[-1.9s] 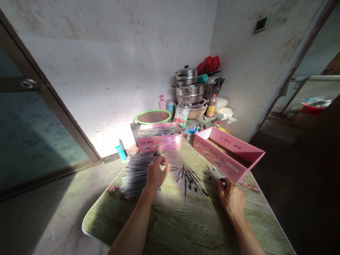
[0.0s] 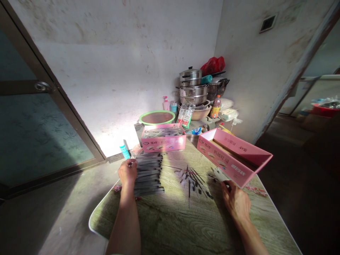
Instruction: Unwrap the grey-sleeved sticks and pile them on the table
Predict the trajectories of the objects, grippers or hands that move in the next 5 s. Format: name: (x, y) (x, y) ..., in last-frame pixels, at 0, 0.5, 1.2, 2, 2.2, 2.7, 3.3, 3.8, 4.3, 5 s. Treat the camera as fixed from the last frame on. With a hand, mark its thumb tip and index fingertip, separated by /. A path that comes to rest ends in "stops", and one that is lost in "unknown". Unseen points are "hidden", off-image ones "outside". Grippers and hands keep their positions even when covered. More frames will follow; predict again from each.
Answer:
grey-sleeved stick: (144, 165) (151, 160) (164, 163) (172, 160) (187, 170) (201, 180) (204, 175) (200, 179) (199, 180) (196, 180)
left hand: (135, 162)/(136, 161) (140, 159)/(143, 157) (157, 165)/(160, 163) (165, 163)/(167, 165) (179, 170)/(181, 172) (185, 176)/(189, 178) (188, 174)/(188, 168) (189, 174)/(189, 174) (188, 172)/(189, 173) (186, 171)/(187, 173)
right hand: (224, 183)/(224, 184) (223, 183)/(224, 184) (224, 183)/(224, 184) (221, 182)/(221, 183) (217, 180)/(215, 189) (216, 180)/(218, 193) (219, 178)/(218, 190) (214, 179)/(211, 189) (211, 183)/(212, 191) (207, 185)/(211, 195)

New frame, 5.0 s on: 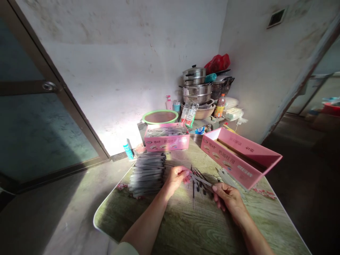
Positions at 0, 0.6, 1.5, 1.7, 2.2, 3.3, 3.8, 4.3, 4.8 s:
grey-sleeved stick: (201, 181) (201, 181) (199, 177) (199, 180) (201, 179) (184, 167) (198, 181) hidden hidden
left hand: (191, 171)/(192, 173) (190, 170)/(191, 173) (188, 169)/(188, 171) (191, 172)/(191, 174) (189, 171)/(189, 173) (175, 160)/(175, 161) (193, 172)/(191, 173) (163, 160)/(166, 158) (165, 169)/(166, 168)
right hand: (213, 186)/(216, 196) (214, 185)/(214, 195) (214, 184)/(210, 182) (211, 186)/(207, 185) (213, 186)/(211, 191) (216, 187)/(214, 190) (207, 190)/(203, 192) (238, 187)/(240, 191) (227, 185)/(229, 185)

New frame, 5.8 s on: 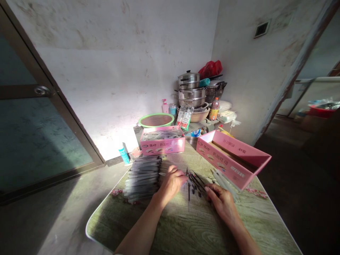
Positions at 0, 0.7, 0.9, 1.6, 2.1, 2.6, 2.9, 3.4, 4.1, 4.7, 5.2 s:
grey-sleeved stick: (187, 178) (199, 192) (200, 191) (200, 190) (199, 189) (199, 190) (200, 189) (199, 190) (209, 185) (225, 181) (222, 178)
left hand: (186, 179)/(187, 182) (201, 196)/(207, 187) (199, 192)/(204, 189) (198, 190)/(200, 193) (197, 189)/(200, 193) (197, 189)/(199, 193) (195, 187)/(197, 191) (198, 190)/(201, 194) (190, 182)/(193, 185) (185, 182)/(197, 184) (140, 163)/(136, 162)
right hand: (207, 187)/(203, 190) (199, 190)/(200, 200) (200, 191)/(202, 198) (202, 189)/(203, 197) (200, 191)/(201, 194) (201, 191)/(202, 197) (203, 191)/(205, 196) (201, 190)/(202, 197) (217, 186)/(219, 192) (236, 188)/(236, 189) (231, 185)/(232, 185)

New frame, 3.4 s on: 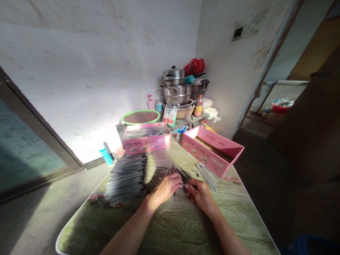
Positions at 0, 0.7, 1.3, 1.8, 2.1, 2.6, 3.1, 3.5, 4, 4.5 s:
grey-sleeved stick: (184, 184) (192, 178) (207, 173) (205, 170) hidden hidden hidden hidden hidden hidden
left hand: (183, 184)/(185, 187) (175, 177)/(178, 179) (171, 178)/(181, 179) (122, 163)/(117, 162) (123, 167)/(115, 166) (123, 164)/(117, 163) (172, 179)/(175, 174) (172, 183)/(178, 172) (174, 181)/(179, 176) (178, 183)/(183, 180)
right hand: (185, 184)/(186, 191) (200, 179)/(202, 184) (216, 178)/(216, 178) (212, 176)/(213, 176) (212, 176)/(213, 175) (212, 176)/(212, 175) (206, 176)/(206, 175) (191, 181)/(189, 179) (186, 183)/(184, 181) (182, 184)/(183, 188)

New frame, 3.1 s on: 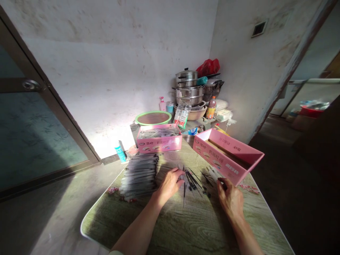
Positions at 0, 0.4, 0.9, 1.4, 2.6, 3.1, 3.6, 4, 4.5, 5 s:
grey-sleeved stick: hidden hidden hidden hidden (142, 170) (145, 171) (157, 169) (164, 169) (166, 169) (176, 170)
left hand: (182, 181)/(186, 176) (183, 184)/(188, 175) (185, 183)/(189, 178) (189, 186)/(194, 183) (127, 171)/(128, 170) (132, 172)/(134, 170) (145, 171)/(149, 170) (154, 171)/(156, 169) (155, 171)/(158, 170) (166, 169)/(169, 170)
right hand: (219, 181)/(218, 180) (202, 185)/(200, 183) (197, 187)/(195, 184) (193, 187)/(194, 191) (219, 183)/(221, 185) (219, 183)/(221, 185) (219, 183)/(220, 185) (218, 183)/(218, 185) (218, 183)/(218, 185) (208, 181)/(206, 188)

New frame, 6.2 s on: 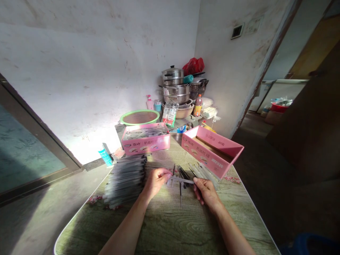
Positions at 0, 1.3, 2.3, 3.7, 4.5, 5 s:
grey-sleeved stick: (183, 181) (180, 180) (178, 175) (183, 173) (204, 171) hidden
right hand: (195, 177)/(195, 191) (193, 181)/(194, 188) (194, 181)/(192, 183) (197, 180)/(193, 178) (209, 177)/(211, 175) (209, 177)/(210, 175)

